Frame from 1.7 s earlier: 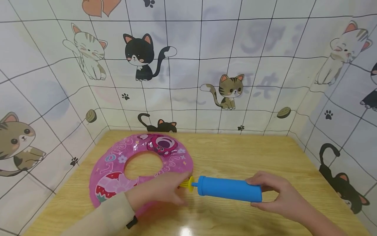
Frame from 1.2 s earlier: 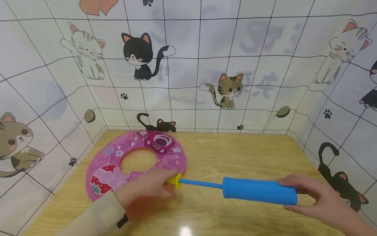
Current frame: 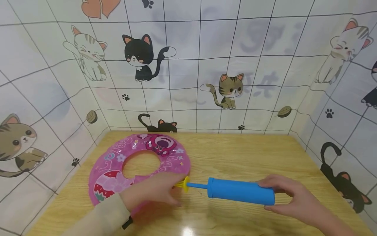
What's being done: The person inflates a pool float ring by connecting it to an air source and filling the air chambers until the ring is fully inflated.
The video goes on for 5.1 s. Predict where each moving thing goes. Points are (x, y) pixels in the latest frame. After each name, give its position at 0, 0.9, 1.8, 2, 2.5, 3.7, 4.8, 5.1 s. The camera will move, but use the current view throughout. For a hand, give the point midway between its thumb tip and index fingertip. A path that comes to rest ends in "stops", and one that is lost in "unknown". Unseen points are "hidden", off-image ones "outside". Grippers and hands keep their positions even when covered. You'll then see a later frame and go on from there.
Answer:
pink inflatable swim ring: (120, 180) (118, 178) (116, 177) (113, 175) (118, 182) (113, 179) (117, 182) (115, 179)
blue hand air pump with yellow nozzle: (234, 191) (225, 190) (245, 192) (248, 193) (224, 192) (242, 197) (246, 197) (259, 197)
left hand: (188, 190) (189, 191) (181, 185) (180, 183) (193, 195) (186, 190) (189, 194) (185, 192)
right hand: (264, 195) (250, 196) (273, 197) (277, 198) (250, 200) (271, 202) (276, 202) (289, 202)

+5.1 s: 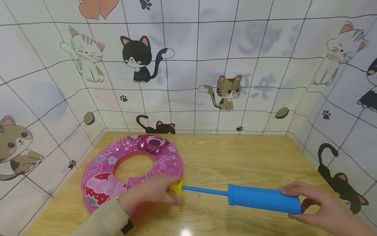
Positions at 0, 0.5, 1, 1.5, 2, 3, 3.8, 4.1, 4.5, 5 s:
blue hand air pump with yellow nozzle: (257, 198) (231, 194) (221, 190) (247, 192) (227, 190) (240, 189) (217, 182) (214, 182) (242, 187) (242, 190)
left hand: (184, 194) (193, 196) (192, 193) (180, 187) (185, 190) (182, 187) (190, 191) (193, 190) (186, 189) (187, 190)
right hand: (287, 203) (258, 200) (248, 196) (277, 196) (255, 196) (270, 192) (246, 182) (242, 182) (274, 190) (271, 191)

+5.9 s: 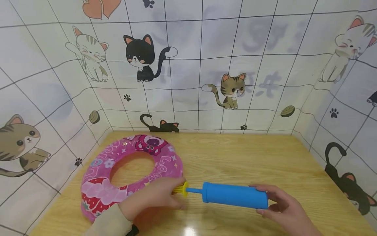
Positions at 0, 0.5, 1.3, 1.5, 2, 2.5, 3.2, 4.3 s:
pink inflatable swim ring: (110, 187) (105, 184) (109, 187) (108, 187) (103, 183) (106, 184) (110, 185) (117, 180)
blue hand air pump with yellow nozzle: (229, 195) (256, 195) (214, 180) (222, 178) (250, 183) (228, 182) (228, 182) (222, 179)
left hand: (189, 194) (184, 190) (195, 189) (193, 185) (181, 184) (191, 185) (192, 187) (200, 186)
right hand: (257, 196) (288, 199) (241, 181) (250, 178) (281, 183) (257, 183) (258, 182) (252, 181)

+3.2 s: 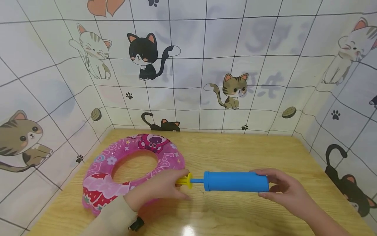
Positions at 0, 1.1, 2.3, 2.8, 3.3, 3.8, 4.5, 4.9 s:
pink inflatable swim ring: (111, 182) (119, 178) (118, 175) (121, 178) (117, 175) (114, 172) (121, 177) (119, 174)
blue hand air pump with yellow nozzle: (230, 182) (224, 178) (249, 183) (223, 184) (243, 185) (257, 188) (223, 186) (241, 186)
left hand: (193, 185) (201, 185) (197, 184) (201, 192) (193, 185) (187, 184) (199, 193) (195, 187)
right hand: (259, 182) (253, 181) (279, 185) (251, 187) (274, 188) (288, 190) (251, 189) (272, 188)

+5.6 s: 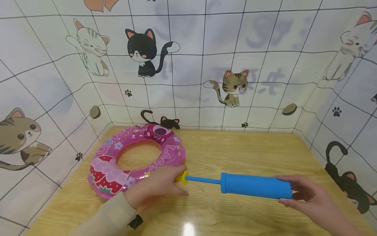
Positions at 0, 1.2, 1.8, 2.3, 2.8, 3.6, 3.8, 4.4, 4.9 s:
blue hand air pump with yellow nozzle: (249, 185) (248, 185) (251, 187) (225, 183) (231, 183) (259, 188) (246, 185) (221, 183) (232, 184)
left hand: (190, 184) (191, 183) (190, 188) (198, 190) (196, 187) (191, 185) (194, 185) (203, 188) (196, 187)
right hand: (281, 188) (281, 189) (283, 190) (252, 187) (260, 187) (290, 191) (277, 189) (249, 187) (262, 187)

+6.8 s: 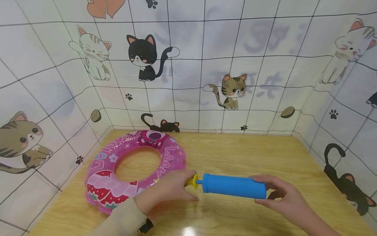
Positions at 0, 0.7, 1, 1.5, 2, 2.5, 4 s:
pink inflatable swim ring: (115, 180) (112, 171) (114, 173) (118, 178) (118, 178) (114, 174) (118, 182)
blue hand air pump with yellow nozzle: (228, 186) (256, 185) (245, 186) (223, 185) (234, 182) (256, 184) (225, 190)
left hand: (200, 191) (188, 182) (192, 187) (204, 191) (205, 186) (196, 179) (207, 194)
right hand: (257, 188) (287, 190) (274, 190) (251, 190) (263, 185) (287, 186) (253, 195)

